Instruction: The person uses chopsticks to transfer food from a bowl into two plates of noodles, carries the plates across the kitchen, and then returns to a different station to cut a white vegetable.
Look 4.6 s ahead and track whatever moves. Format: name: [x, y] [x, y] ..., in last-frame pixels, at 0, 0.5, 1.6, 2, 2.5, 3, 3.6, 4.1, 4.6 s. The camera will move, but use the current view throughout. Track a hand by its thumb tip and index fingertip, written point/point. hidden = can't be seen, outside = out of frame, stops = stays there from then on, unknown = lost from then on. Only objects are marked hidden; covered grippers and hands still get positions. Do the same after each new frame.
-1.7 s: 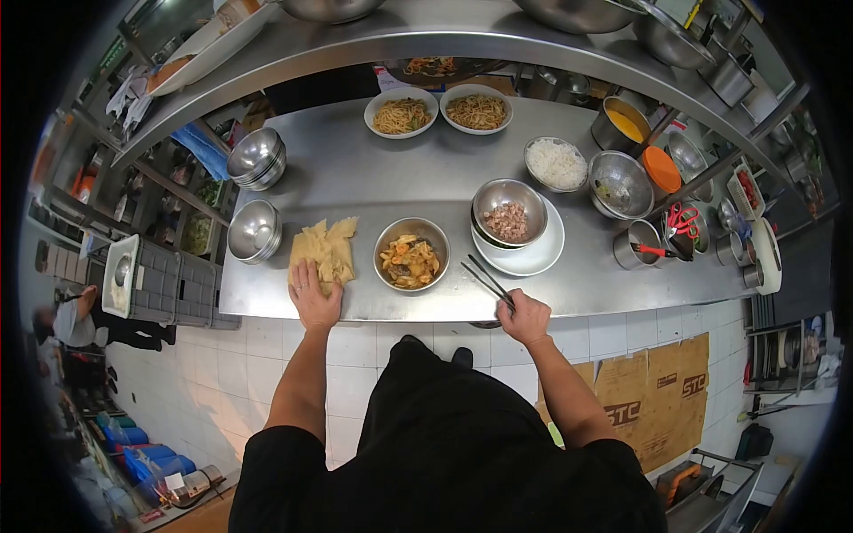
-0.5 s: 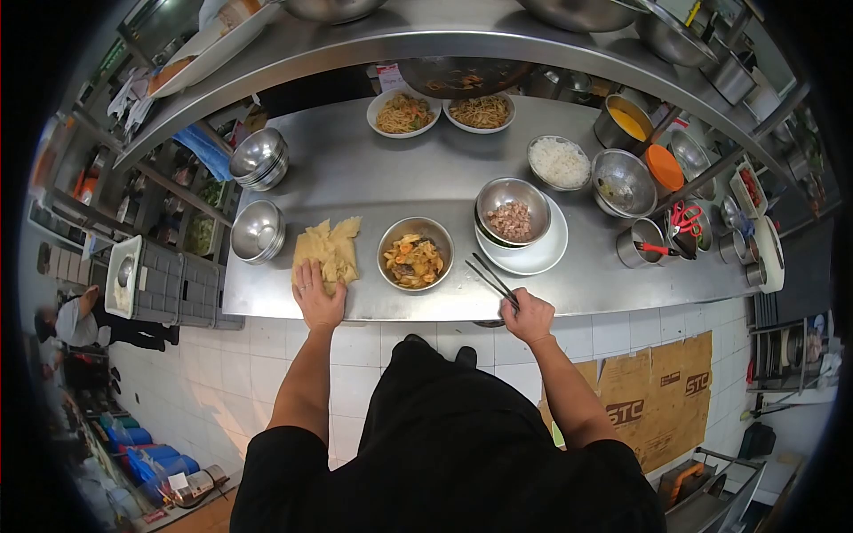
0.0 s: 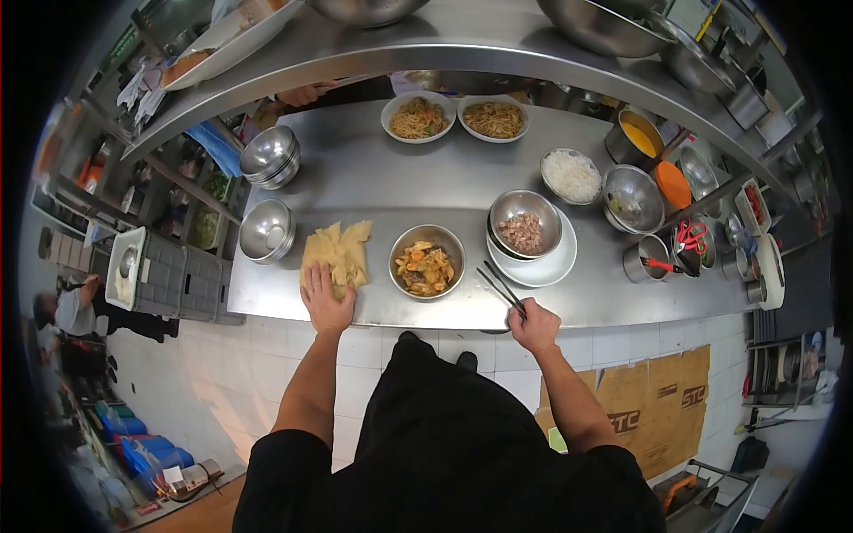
metal tongs: [503, 289] [502, 289] [480, 274] [465, 255] [469, 252] [441, 200] [377, 155] [378, 142] [389, 153]
steel bowl of stir-fried food: [426, 263] [426, 263] [426, 263] [426, 263] [427, 261] [403, 222] [375, 157] [382, 155] [382, 156]
left hand: [349, 287]/[325, 263] [348, 286]/[323, 262] [388, 206]/[384, 182] [411, 162]/[411, 139] [404, 185]/[405, 152] [374, 226]/[385, 221] [348, 159]/[351, 141] [358, 142]/[363, 135] [370, 142]/[371, 138]
right hand: [513, 309]/[523, 309] [510, 309]/[521, 309] [462, 292]/[464, 305] [452, 271]/[453, 286] [455, 272]/[459, 284] [429, 225]/[433, 235] [387, 160]/[405, 169] [383, 144]/[400, 152] [397, 157]/[411, 166]

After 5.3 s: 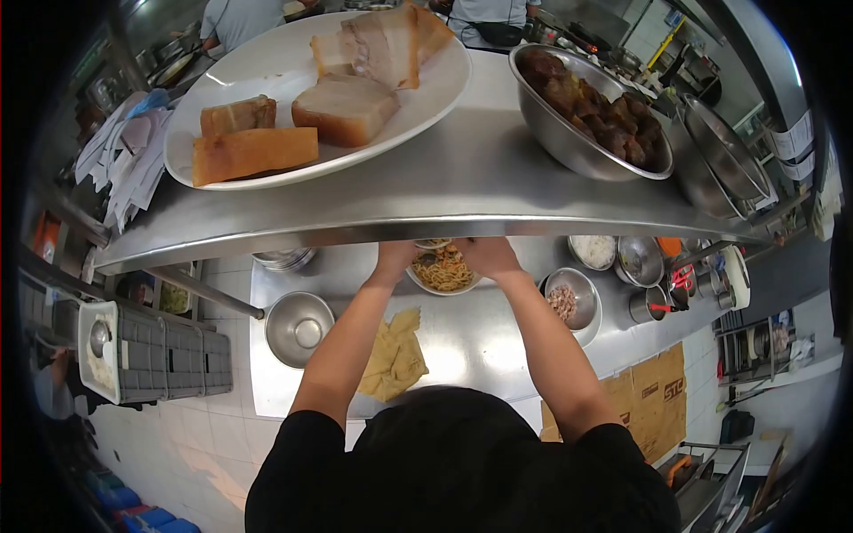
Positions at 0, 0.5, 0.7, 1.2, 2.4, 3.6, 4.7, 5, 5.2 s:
steel bowl of stir-fried food: [432, 241] [430, 244] [429, 245] [426, 248] [424, 247] [388, 248] [417, 260] [432, 265] [450, 263]
left hand: [421, 222]/[420, 216] [405, 218]/[405, 214] [404, 224]/[400, 215] [409, 239]/[407, 222] [406, 237]/[403, 224] [371, 250]/[366, 233] [402, 275]/[394, 257] [423, 276]/[412, 260] [447, 273]/[433, 255]
right hand: [456, 238]/[462, 232] [471, 244]/[473, 241] [482, 247]/[487, 244] [450, 226]/[446, 211] [446, 220]/[442, 211] [481, 258]/[492, 260] [541, 197]/[545, 192] [539, 220]/[538, 214] [529, 240]/[524, 231]

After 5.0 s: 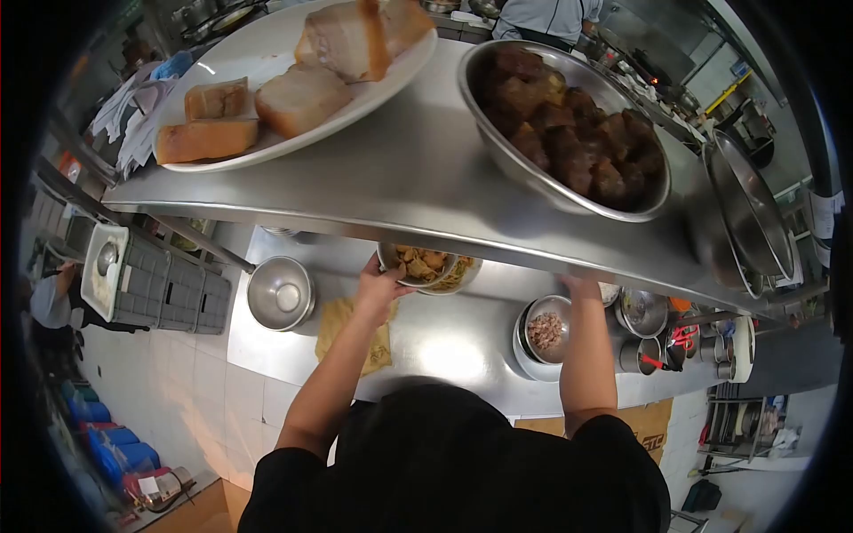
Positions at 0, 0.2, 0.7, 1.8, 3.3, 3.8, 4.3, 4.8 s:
metal tongs: hidden hidden hidden hidden [462, 251] [423, 270] [410, 276] [408, 266]
steel bowl of stir-fried food: [418, 261] [438, 264] [471, 260] [400, 249] [366, 266] [389, 269] [400, 279] [387, 275]
left hand: [402, 270]/[397, 251] [426, 272]/[418, 251] [461, 267]/[448, 243] [391, 272]/[374, 248] [356, 293]/[348, 271] [376, 299]/[367, 272] [383, 308]/[366, 269] [373, 305]/[361, 271]
right hand: [535, 241]/[537, 234] [513, 259]/[512, 249] [574, 235]/[575, 227] [472, 236]/[472, 221] [481, 253]/[487, 255] [445, 281]/[457, 283] [418, 285]/[435, 284] [433, 271]/[441, 273]

